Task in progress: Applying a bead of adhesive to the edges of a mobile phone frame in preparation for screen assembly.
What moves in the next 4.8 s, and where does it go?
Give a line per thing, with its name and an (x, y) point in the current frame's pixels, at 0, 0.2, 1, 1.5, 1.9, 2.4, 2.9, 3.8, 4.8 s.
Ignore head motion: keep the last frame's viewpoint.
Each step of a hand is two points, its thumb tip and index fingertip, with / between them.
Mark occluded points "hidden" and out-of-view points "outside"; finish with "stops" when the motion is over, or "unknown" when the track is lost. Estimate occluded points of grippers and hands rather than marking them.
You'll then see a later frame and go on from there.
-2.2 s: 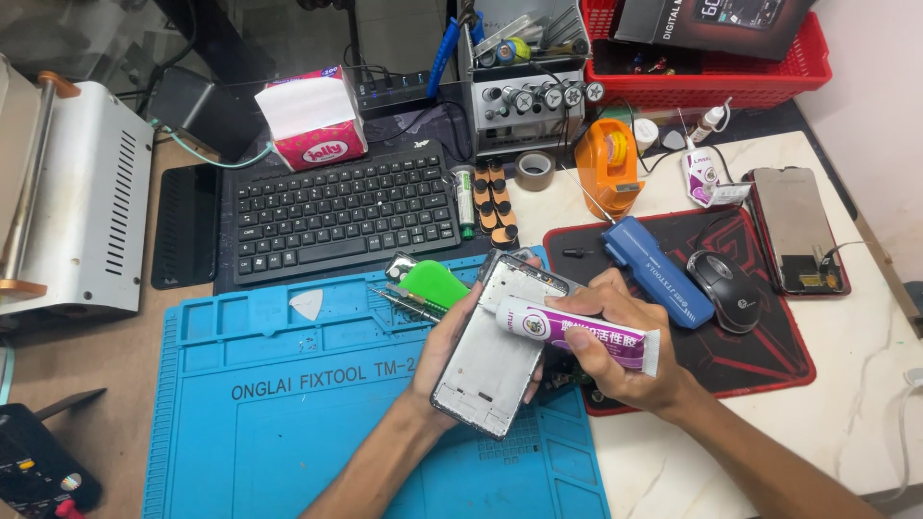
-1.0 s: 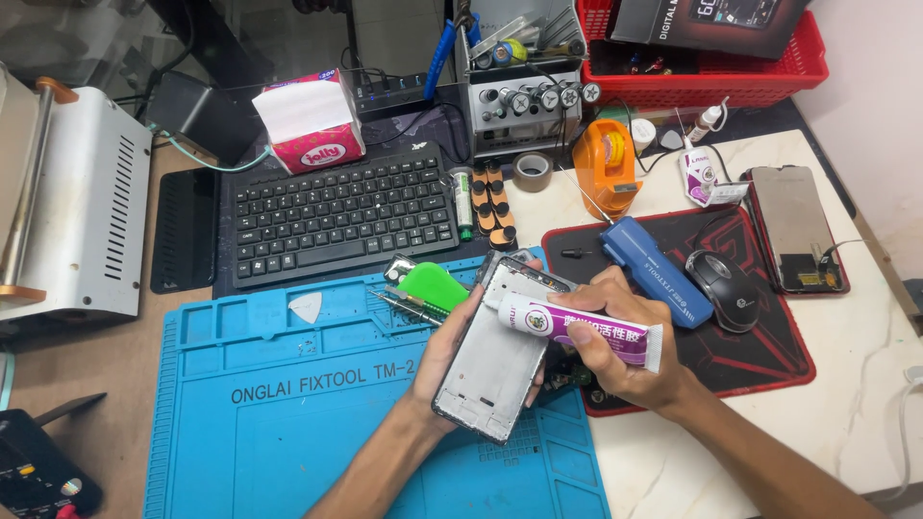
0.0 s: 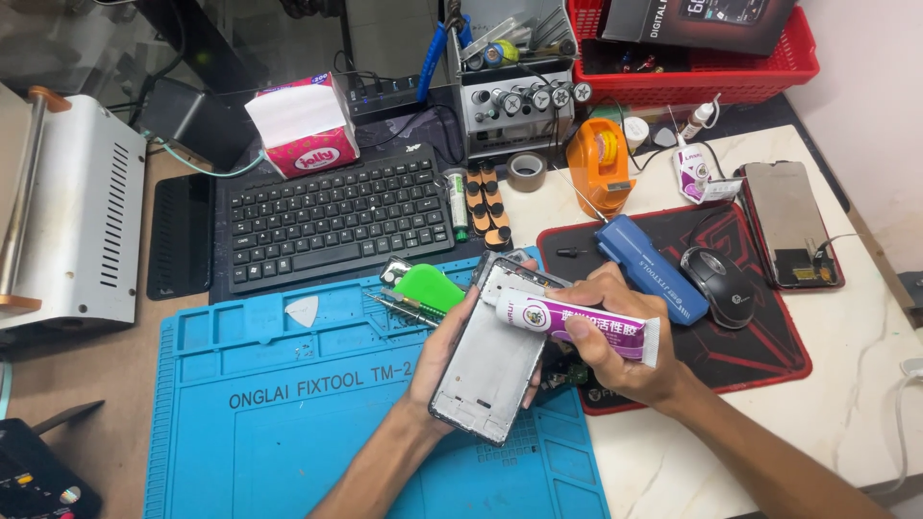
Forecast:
purple and white glue tube: (574, 324) (581, 312) (591, 298) (592, 300) (587, 304) stops
left hand: (479, 285)/(536, 271) (479, 285)/(536, 264) (481, 286)/(553, 310) (481, 286)/(553, 310) (481, 286)/(550, 311) (480, 285)/(548, 309) (480, 287)/(551, 309) (479, 286)/(534, 261) (480, 286)/(536, 262)
right hand: (569, 320)/(555, 295) (578, 308)/(567, 287) (587, 291)/(576, 276) (590, 291)/(576, 275) (585, 294)/(574, 279) (585, 295)/(574, 281) (587, 296)/(576, 283) (583, 300)/(573, 284) (582, 304)/(571, 285)

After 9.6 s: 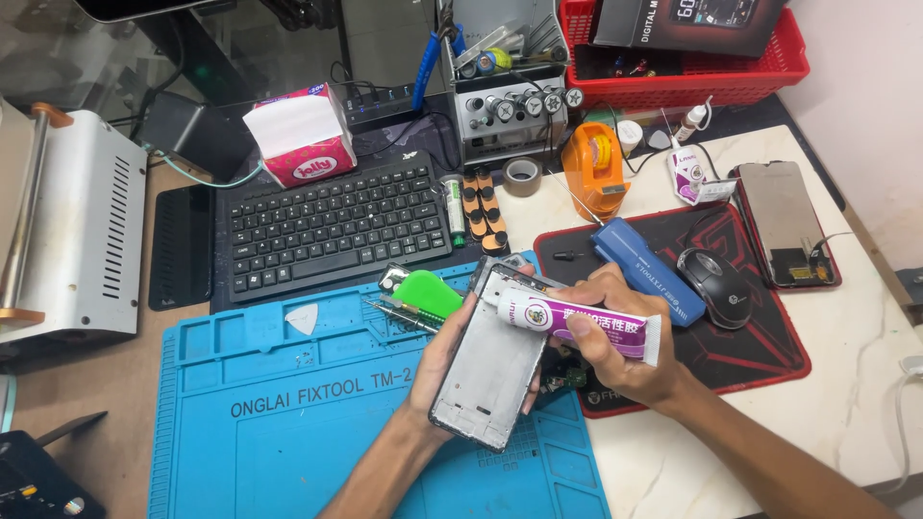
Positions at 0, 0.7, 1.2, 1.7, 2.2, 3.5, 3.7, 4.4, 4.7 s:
silver and black phone frame: (493, 356) (494, 356) (494, 357) (494, 357) (494, 356) (466, 323) (461, 320) (471, 313) (491, 298)
purple and white glue tube: (577, 323) (577, 324) (573, 327) (571, 330) (572, 329) (614, 240) (612, 246) (623, 247) (636, 246)
left hand: (477, 292)/(531, 270) (476, 293)/(532, 271) (477, 294)/(531, 268) (476, 291)/(532, 271) (476, 291)/(533, 273) (427, 269)/(498, 275) (421, 268)/(493, 276) (415, 270)/(483, 255) (383, 275)/(470, 248)
right hand: (571, 320)/(558, 296) (571, 321)/(557, 296) (569, 322)/(555, 299) (569, 326)/(554, 301) (569, 326)/(555, 304) (612, 248)/(614, 209) (615, 269)/(616, 214) (600, 296)/(630, 214) (603, 288)/(637, 203)

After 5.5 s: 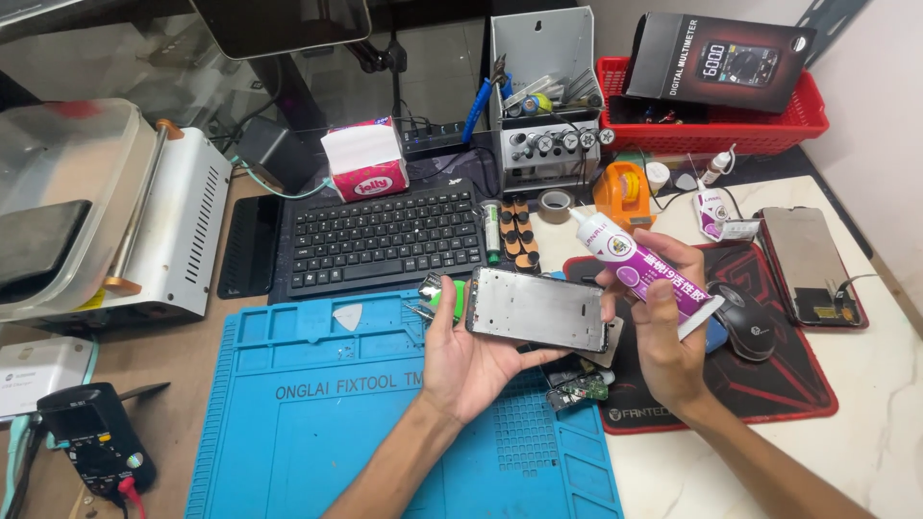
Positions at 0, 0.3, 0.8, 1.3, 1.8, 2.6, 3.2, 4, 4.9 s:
silver and black phone frame: (537, 310) (543, 313) (547, 317) (554, 318) (557, 318) (561, 323) stops
purple and white glue tube: (643, 270) (625, 281) (612, 293) (606, 299) (599, 309) (587, 324) stops
left hand: (445, 274)/(500, 271) (457, 279)/(516, 257) (463, 281)/(530, 262) (474, 284)/(535, 272) (482, 288)/(544, 275) (489, 292)/(551, 275) stops
right hand: (662, 283)/(644, 237) (630, 292)/(622, 249) (624, 297)/(598, 261) (617, 304)/(588, 269) (603, 314)/(580, 285) (587, 319)/(572, 292) (584, 320)/(569, 295) stops

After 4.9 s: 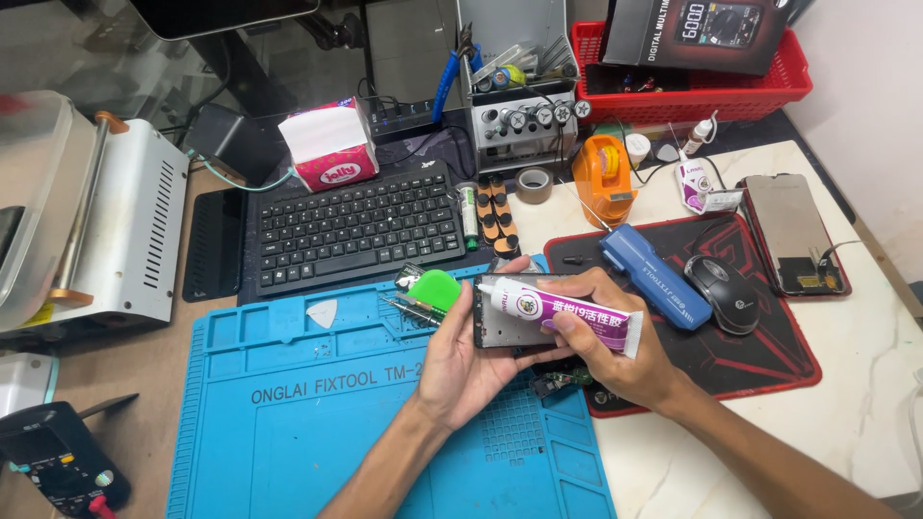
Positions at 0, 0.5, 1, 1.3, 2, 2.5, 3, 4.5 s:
right hand: (559, 311)/(544, 282) (560, 311)/(544, 283) (561, 311)/(545, 284) (560, 310)/(545, 284) (560, 317)/(546, 295) (561, 311)/(550, 291) (560, 314)/(549, 296) (557, 326)/(550, 311)

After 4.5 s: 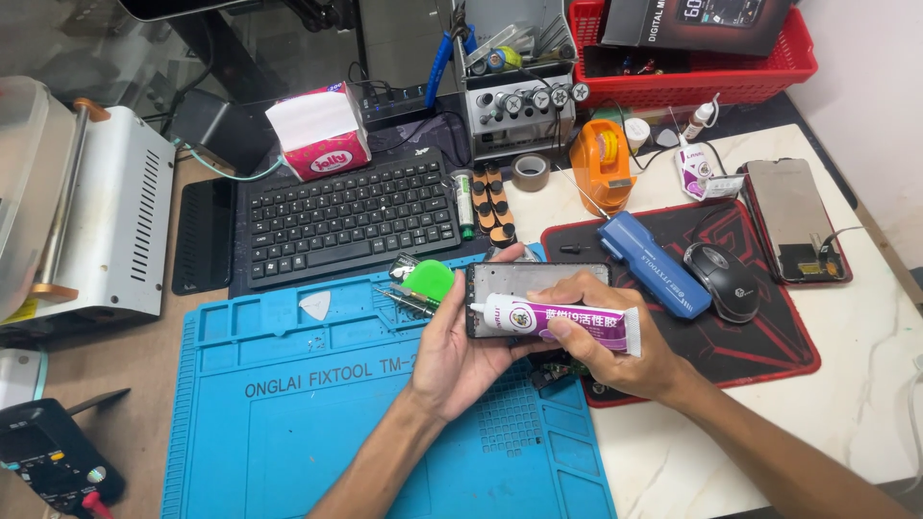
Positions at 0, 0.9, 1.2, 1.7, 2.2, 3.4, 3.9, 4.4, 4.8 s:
silver and black phone frame: (538, 300) (537, 300) (537, 300) (538, 301) (540, 301) (541, 306) (541, 306) (508, 296) (495, 313)
purple and white glue tube: (560, 321) (559, 330) (559, 331) (560, 325) (562, 323) (566, 309) (576, 298) (659, 260) (642, 256)
left hand: (456, 270)/(520, 246) (459, 271)/(520, 246) (460, 271)/(521, 246) (458, 270)/(522, 246) (458, 270)/(523, 247) (463, 274)/(528, 251) (466, 274)/(533, 253) (450, 268)/(481, 242) (459, 300)/(509, 255)
right hand: (554, 317)/(547, 303) (552, 326)/(545, 315) (552, 326)/(540, 314) (555, 320)/(546, 309) (554, 315)/(549, 301) (562, 301)/(550, 283) (573, 297)/(559, 274) (666, 258)/(652, 227) (647, 256)/(642, 227)

